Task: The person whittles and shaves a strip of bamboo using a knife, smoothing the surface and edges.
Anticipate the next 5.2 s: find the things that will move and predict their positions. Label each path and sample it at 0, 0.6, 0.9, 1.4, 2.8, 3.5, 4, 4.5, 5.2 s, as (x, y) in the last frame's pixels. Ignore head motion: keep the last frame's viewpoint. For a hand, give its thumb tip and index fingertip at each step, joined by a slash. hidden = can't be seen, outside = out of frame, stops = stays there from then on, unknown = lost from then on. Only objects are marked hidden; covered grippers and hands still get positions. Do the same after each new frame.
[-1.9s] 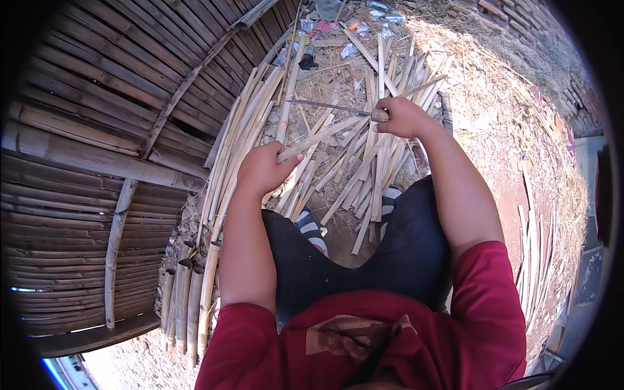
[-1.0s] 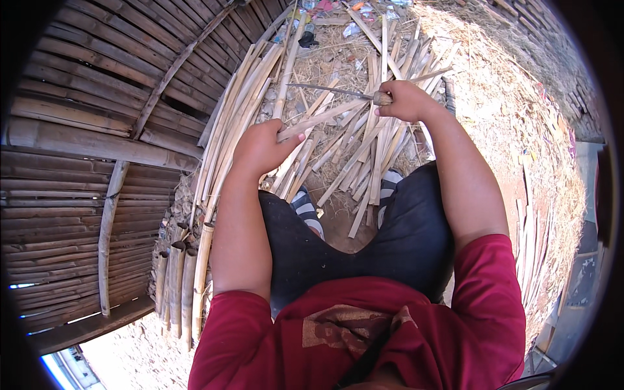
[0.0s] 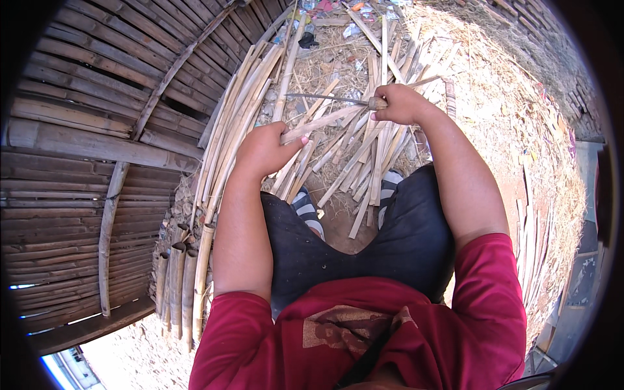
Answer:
long knife with wooden handle: (336, 98) (336, 100) (335, 101) (335, 108) (342, 85) (336, 73) (337, 62) (343, 53) (344, 60)
long flat bamboo strip: (362, 106) (363, 106) (363, 107) (363, 112) (369, 92) (366, 73) (369, 63) (376, 58) (374, 67)
left hand: (305, 142)/(284, 139) (306, 142)/(284, 136) (306, 143)/(285, 137) (307, 144)/(286, 137) (302, 130)/(283, 132) (293, 122)/(276, 124) (293, 121)/(276, 127) (296, 118)/(278, 123) (298, 126)/(278, 126)
right hand: (375, 119)/(379, 102) (376, 120)/(378, 102) (375, 122)/(378, 103) (373, 124)/(376, 108) (383, 106)/(387, 84) (379, 97)/(382, 71) (385, 90)/(390, 67) (391, 85)/(397, 70) (389, 92)/(393, 79)

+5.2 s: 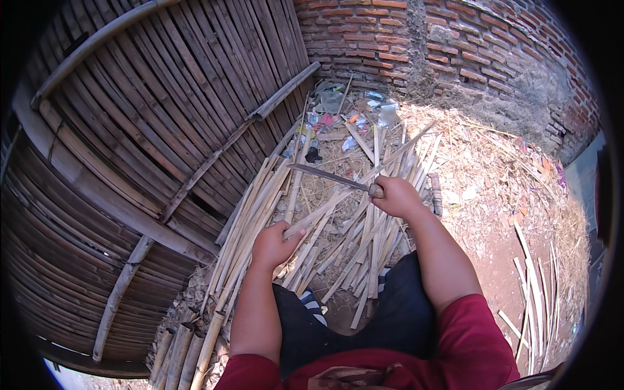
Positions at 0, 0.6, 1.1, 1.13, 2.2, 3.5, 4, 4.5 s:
long knife with wooden handle: (338, 178) (344, 173) (332, 191) (332, 191) (326, 206) (349, 170) (353, 162) (368, 160)
long flat bamboo strip: (361, 182) (359, 179) (362, 189) (361, 189) (361, 201) (361, 181) stops
right hand: (374, 201)/(377, 189) (377, 199)/(379, 184) (369, 209)/(373, 195) (369, 209)/(373, 196) (366, 219)/(368, 205) (379, 199)/(383, 187) (383, 194)/(387, 185) (384, 191)/(390, 184)

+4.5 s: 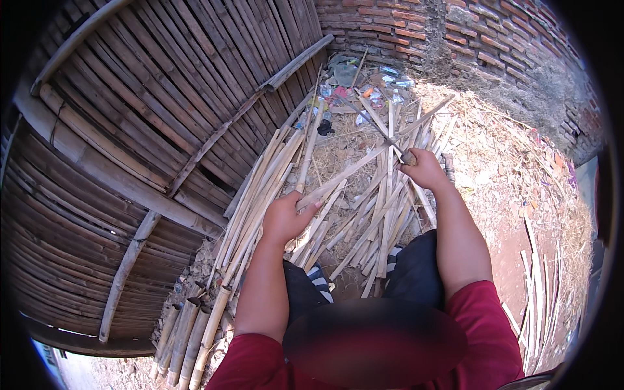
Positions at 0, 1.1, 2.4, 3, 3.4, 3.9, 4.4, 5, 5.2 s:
long knife with wooden handle: (383, 135) (335, 177) (350, 164) (347, 170) (349, 172) (344, 172) (351, 165) (352, 160) (337, 175)
long flat bamboo strip: (377, 152) (373, 164) (375, 168) (375, 173) (376, 174) (375, 171) (375, 166) (372, 162) (368, 164)
right hand: (399, 168)/(405, 161) (379, 191)/(382, 179) (387, 187)/(391, 174) (384, 190)/(389, 178) (384, 191)/(389, 179) (383, 192)/(385, 177) (387, 187)/(389, 173) (387, 183)/(390, 170) (380, 190)/(381, 176)

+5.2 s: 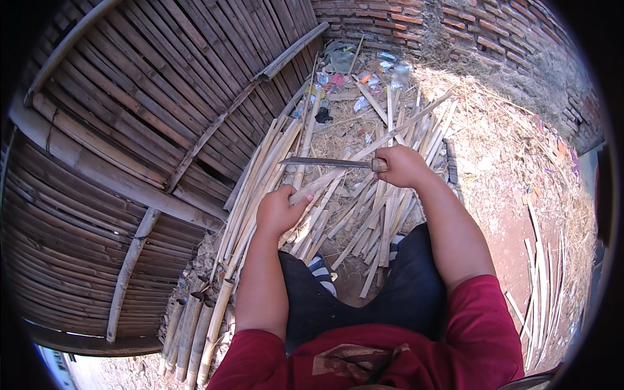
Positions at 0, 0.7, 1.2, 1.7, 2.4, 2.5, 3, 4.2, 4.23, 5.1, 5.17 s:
long knife with wooden handle: (336, 163) (348, 156) (347, 158) (347, 159) (346, 161) (347, 160) (346, 159) (373, 115) (369, 118) (333, 161) (336, 155)
right hand: (381, 177)/(383, 162) (386, 175)/(388, 160) (385, 177)/(387, 162) (385, 178)/(387, 163) (383, 179)/(387, 165) (383, 179)/(387, 164) (384, 178)/(386, 164) (397, 153)/(402, 145) (396, 154)/(401, 146) (380, 172)/(382, 159) (383, 169)/(386, 157)

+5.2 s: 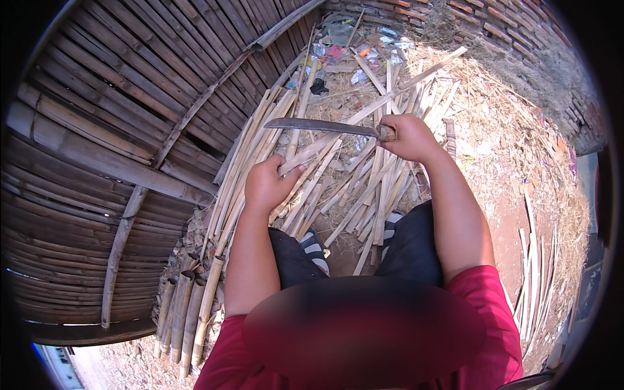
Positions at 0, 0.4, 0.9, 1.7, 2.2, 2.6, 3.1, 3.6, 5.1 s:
long knife with wooden handle: (332, 127) (352, 102) (382, 90) (373, 89) (363, 91) (355, 110) (350, 122) (347, 131) (343, 151)
long flat bamboo strip: (369, 110) (367, 106) (371, 103) (367, 103) (365, 103) (364, 114) (367, 123) (368, 134) (369, 154)
left hand: (301, 170)/(284, 168) (303, 167)/(285, 168) (303, 165)/(285, 167) (301, 165)/(283, 168) (299, 167)/(281, 171) (302, 170)/(283, 170) (305, 173)/(286, 173) (309, 177)/(290, 175) (314, 184)/(295, 182)
right hand: (383, 144)/(386, 131) (392, 137)/(397, 127) (404, 128)/(411, 120) (400, 130)/(408, 123) (396, 133)/(403, 122) (390, 141)/(395, 127) (386, 148)/(388, 131) (383, 155)/(385, 137) (378, 166)/(377, 146)

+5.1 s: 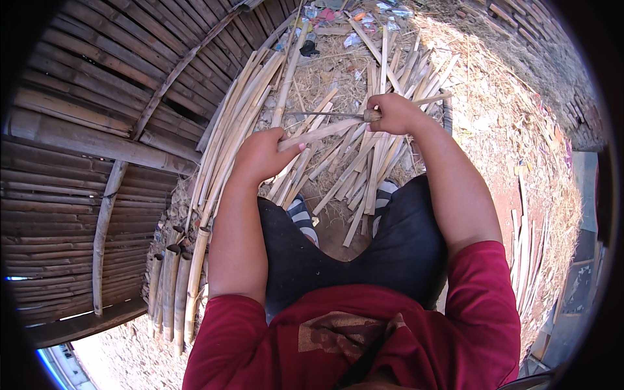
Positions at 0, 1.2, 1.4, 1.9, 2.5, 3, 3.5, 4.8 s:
long knife with wooden handle: (333, 114) (340, 77) (340, 80) (332, 90) (347, 74) (319, 116) (334, 87) (345, 78)
long flat bamboo strip: (363, 118) (371, 88) (372, 88) (375, 90) (372, 79) (372, 110) (369, 77) (372, 84)
left hand: (303, 148)/(281, 146) (299, 133)/(279, 134) (297, 132)/(278, 133) (302, 133)/(280, 132) (298, 129)/(277, 131) (303, 142)/(283, 139) (298, 131)/(277, 131) (299, 135)/(281, 130)
right hand: (372, 131)/(372, 110) (385, 106)/(392, 85) (386, 105)/(395, 89) (378, 113)/(385, 98) (387, 105)/(395, 94) (369, 131)/(373, 114) (384, 113)/(387, 97) (388, 108)/(393, 95)

